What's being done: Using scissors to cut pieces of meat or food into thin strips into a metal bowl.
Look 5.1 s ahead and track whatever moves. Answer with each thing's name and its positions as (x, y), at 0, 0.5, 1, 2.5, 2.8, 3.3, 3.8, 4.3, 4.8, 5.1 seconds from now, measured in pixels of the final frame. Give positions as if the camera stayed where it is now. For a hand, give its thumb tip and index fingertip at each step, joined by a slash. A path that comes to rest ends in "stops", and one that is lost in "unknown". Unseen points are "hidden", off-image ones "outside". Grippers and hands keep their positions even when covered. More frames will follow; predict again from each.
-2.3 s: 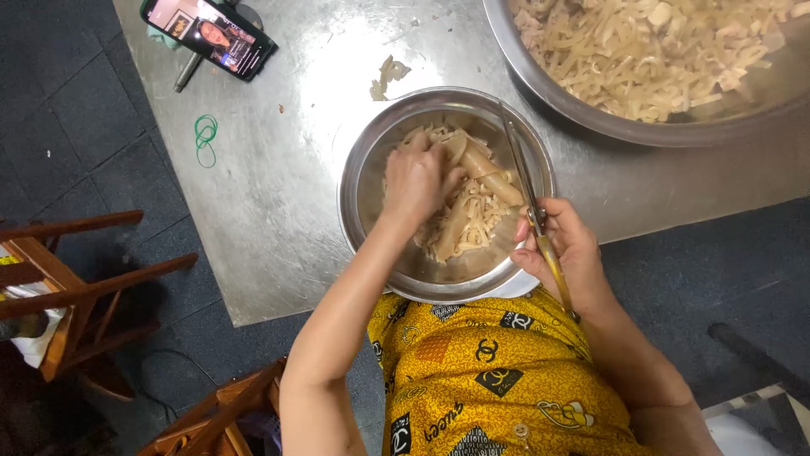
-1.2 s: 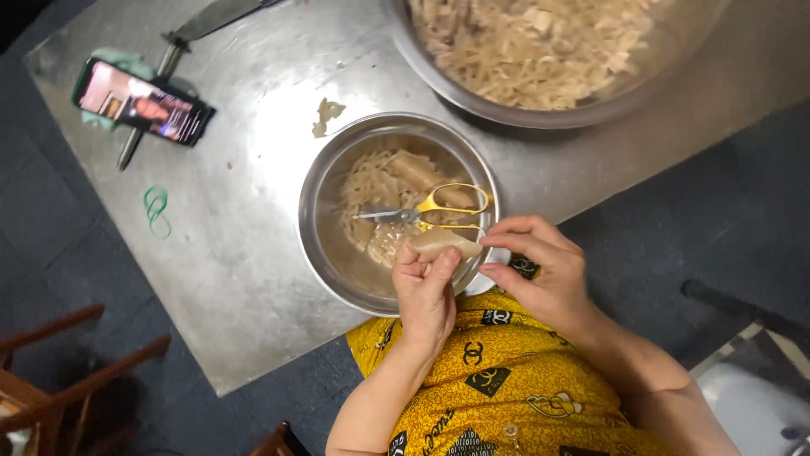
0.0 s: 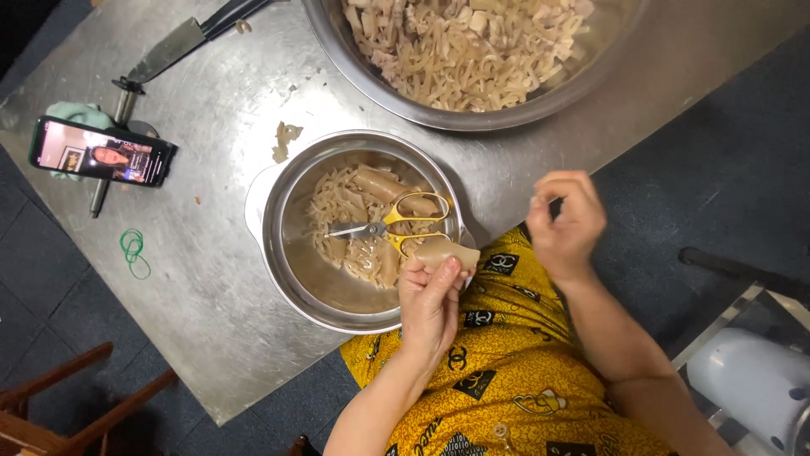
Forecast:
gold-handled scissors: (385, 228) (385, 228) (385, 228) (385, 228) (384, 229) (461, 212) (425, 238) (409, 233) stops
flat piece of cooked pork skin: (445, 253) (441, 250) (441, 253) (317, 279) (313, 279) (350, 214) (324, 223) (330, 240) (333, 256) (337, 263)
left hand: (455, 258)/(447, 250) (449, 253)/(433, 251) (451, 258)/(434, 257) (332, 280)/(317, 272) (321, 285)/(310, 270) (360, 217)/(349, 216) (314, 208)/(315, 202) (349, 239)/(334, 225) (347, 243)/(337, 231) (348, 251)/(337, 238)
right hand: (539, 195)/(537, 201) (481, 259)/(481, 246) (478, 252)/(480, 258) (434, 244)/(419, 225) (420, 231)/(389, 214) (501, 240)/(476, 199) (437, 291)/(435, 227) (414, 286)/(423, 213) (408, 286)/(419, 217) (401, 287)/(413, 215)

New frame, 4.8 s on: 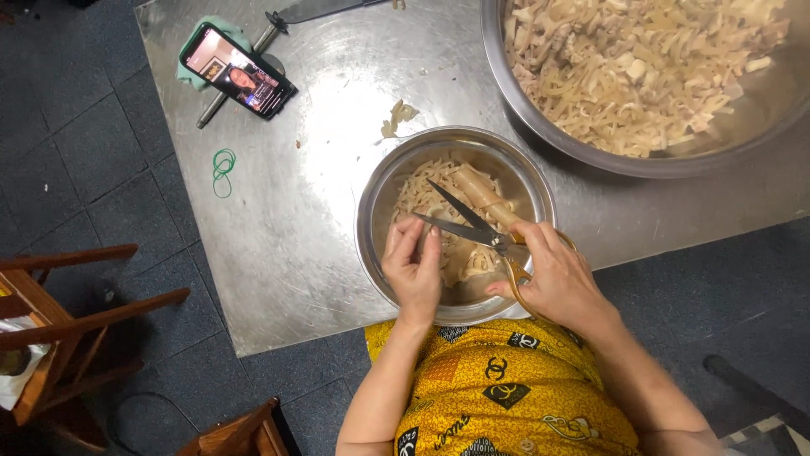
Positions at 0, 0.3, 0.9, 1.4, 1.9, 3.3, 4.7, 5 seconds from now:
gold-handled scissors: (499, 241) (495, 241) (468, 222) (451, 108) (469, 233) (478, 253) (442, 111) (441, 127)
flat piece of cooked pork skin: (419, 236) (421, 243) (416, 220) (392, 173) (396, 191) (440, 267) (436, 242) (431, 246)
left hand: (436, 228)/(431, 214) (434, 235)/(430, 221) (416, 226)/(411, 209) (393, 176)/(386, 165) (403, 189)/(391, 182) (442, 251)/(443, 257) (447, 243)/(438, 210) (379, 226)/(355, 205)
right hand: (481, 288)/(509, 228) (475, 286)/(504, 225) (451, 271)/(474, 210) (474, 90)/(438, 130) (450, 296)/(473, 221) (462, 300)/(489, 237) (499, 93)/(424, 139) (480, 103)/(421, 152)

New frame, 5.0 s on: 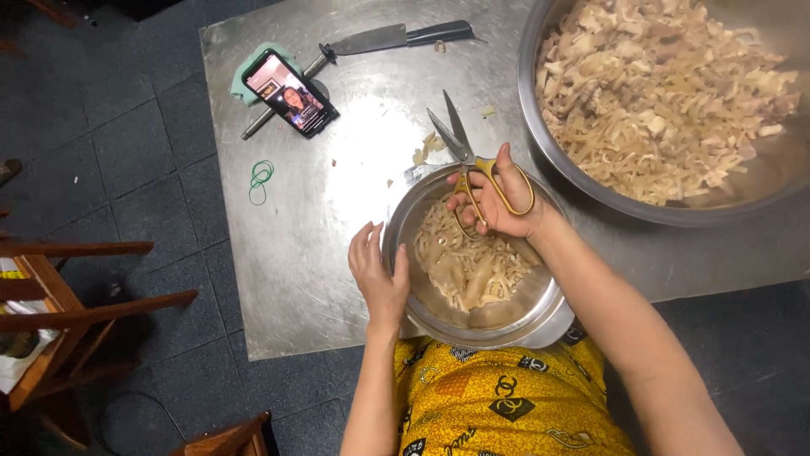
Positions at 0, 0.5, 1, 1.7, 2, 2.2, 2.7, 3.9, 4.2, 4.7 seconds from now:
gold-handled scissors: (471, 161) (460, 168) (447, 177) (589, 254) (572, 259) (554, 273) (548, 282) (505, 283) (495, 284) (496, 272)
flat piece of cooked pork skin: (448, 270) (448, 270) (448, 270) (447, 273) (459, 278) (452, 281) (463, 271) (432, 253) (421, 251) (438, 266)
left hand: (402, 247)/(383, 225) (398, 245)/(395, 230) (403, 243)/(402, 229) (457, 287)/(446, 271) (463, 295)/(459, 280) (454, 287)/(457, 288) (459, 283)/(455, 282) (452, 269)/(442, 255) (439, 260)/(431, 240) (451, 269)/(444, 269)
right hand: (509, 143)/(449, 183) (485, 159)/(452, 192) (436, 231)/(453, 178) (595, 308)/(556, 248) (577, 302)/(543, 252) (554, 323)/(535, 266) (541, 333)/(535, 268) (486, 327)/(511, 269) (474, 330)/(501, 270) (477, 309)/(506, 254)

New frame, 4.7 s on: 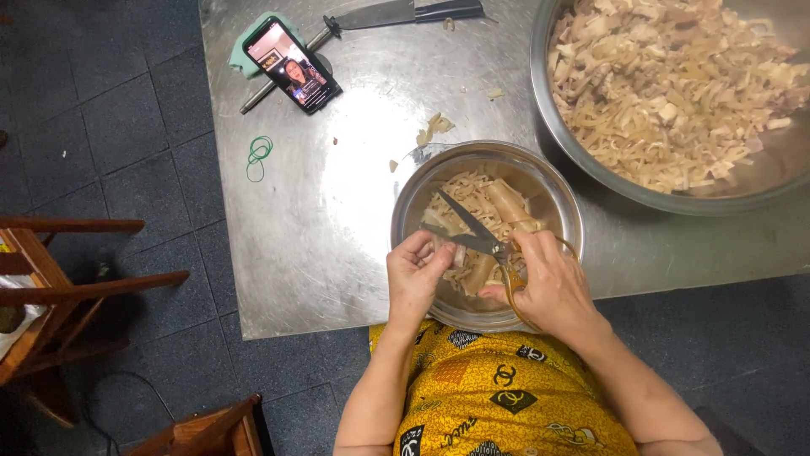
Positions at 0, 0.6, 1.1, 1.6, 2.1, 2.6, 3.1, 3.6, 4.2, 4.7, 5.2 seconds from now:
gold-handled scissors: (500, 252) (488, 230) (491, 234) (484, 235) (479, 218) (469, 195) (489, 144) (482, 156) (469, 243) (473, 250) (492, 265)
flat piece of cooked pork skin: (443, 243) (430, 206) (429, 209) (412, 200) (416, 192) (410, 171) (417, 172) (405, 191) (420, 206) (426, 220) (438, 235)
left hand: (455, 247)/(449, 247) (441, 227)/(440, 222) (435, 220)/(435, 225) (423, 206)/(421, 214) (426, 200)/(424, 207) (423, 180)/(421, 187) (423, 184)/(429, 177) (408, 203)/(416, 197) (422, 209)/(426, 211) (431, 224)/(436, 232) (442, 233)/(441, 251)
right hand: (480, 288)/(511, 235) (464, 275)/(495, 212) (471, 278)/(497, 220) (463, 280)/(489, 224) (465, 254)/(487, 208) (458, 227)/(475, 189) (481, 162)/(480, 165) (531, 141)/(462, 179) (451, 296)/(472, 234) (453, 289)/(472, 242) (476, 296)/(492, 266)

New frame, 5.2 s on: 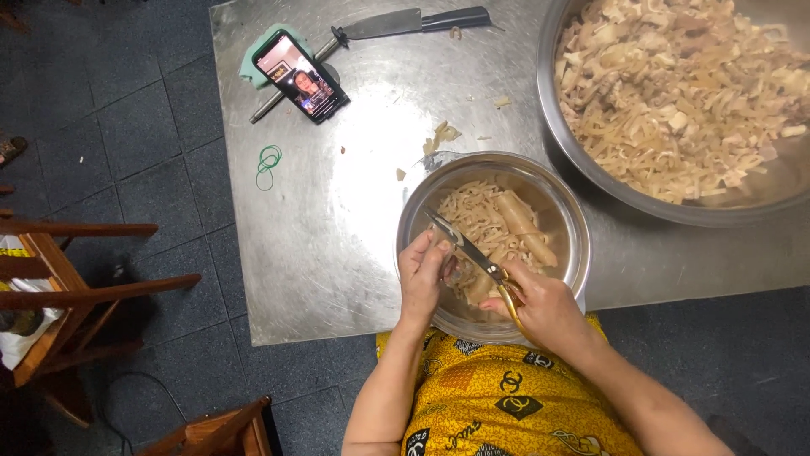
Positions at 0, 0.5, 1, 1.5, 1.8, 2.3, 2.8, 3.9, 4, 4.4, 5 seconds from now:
gold-handled scissors: (497, 274) (509, 283) (508, 281) (509, 283) (513, 283) (509, 292) (514, 292) (507, 288) (509, 288) (512, 291) (505, 287)
flat piece of cooked pork skin: (443, 243) (444, 249) (453, 257) (460, 260) (457, 254) (452, 258) (454, 262) (453, 274) (453, 272) (444, 254) (447, 259)
left hand: (447, 242)/(446, 260) (446, 235)/(456, 243) (459, 256)/(462, 274) (462, 254)/(463, 272) (462, 250)/(460, 272) (457, 258)/(456, 279) (461, 264)/(464, 264) (460, 259)/(458, 258) (460, 256)/(458, 256) (446, 248)/(454, 256) (451, 257)/(459, 268)
right hand: (481, 304)/(498, 275) (484, 339)/(508, 273) (489, 334)/(501, 270) (488, 315)/(503, 279) (500, 338)/(510, 279) (491, 326)/(503, 289) (497, 322)/(507, 294) (493, 326)/(505, 282) (493, 323)/(505, 284) (499, 324)/(511, 294) (492, 327)/(502, 284)

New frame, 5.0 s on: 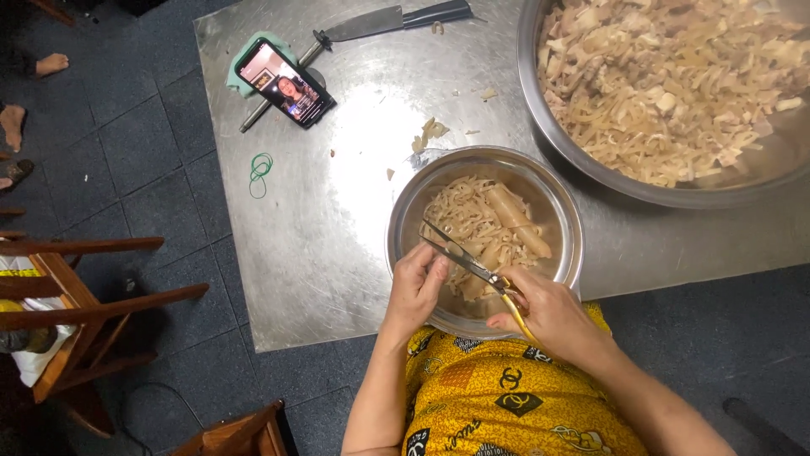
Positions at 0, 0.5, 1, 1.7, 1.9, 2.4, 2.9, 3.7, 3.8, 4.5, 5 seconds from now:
gold-handled scissors: (497, 282) (501, 287) (502, 283) (501, 288) (505, 292) (515, 291) (510, 281) (513, 294) (514, 295) (506, 287) (512, 296)
flat piece of cooked pork skin: (438, 257) (438, 259) (443, 260) (443, 265) (445, 265) (447, 265) (446, 262) (450, 266) (449, 266) (450, 267) (454, 273)
left hand: (442, 255)/(450, 265) (436, 256)/(446, 275) (452, 257)/(459, 256) (451, 264)/(458, 257) (451, 264)/(447, 274) (451, 261)/(450, 263) (459, 256)/(457, 254) (454, 265)/(448, 270) (455, 264)/(452, 265) (457, 274)/(455, 256) (460, 269)/(457, 268)
right hand: (486, 324)/(495, 279) (489, 320)/(500, 290) (484, 339)/(505, 272) (491, 326)/(503, 281) (494, 325)/(505, 291) (506, 324)/(515, 290) (491, 326)/(515, 270) (504, 322)/(514, 298) (508, 326)/(519, 302) (490, 332)/(510, 280) (503, 326)/(515, 298)

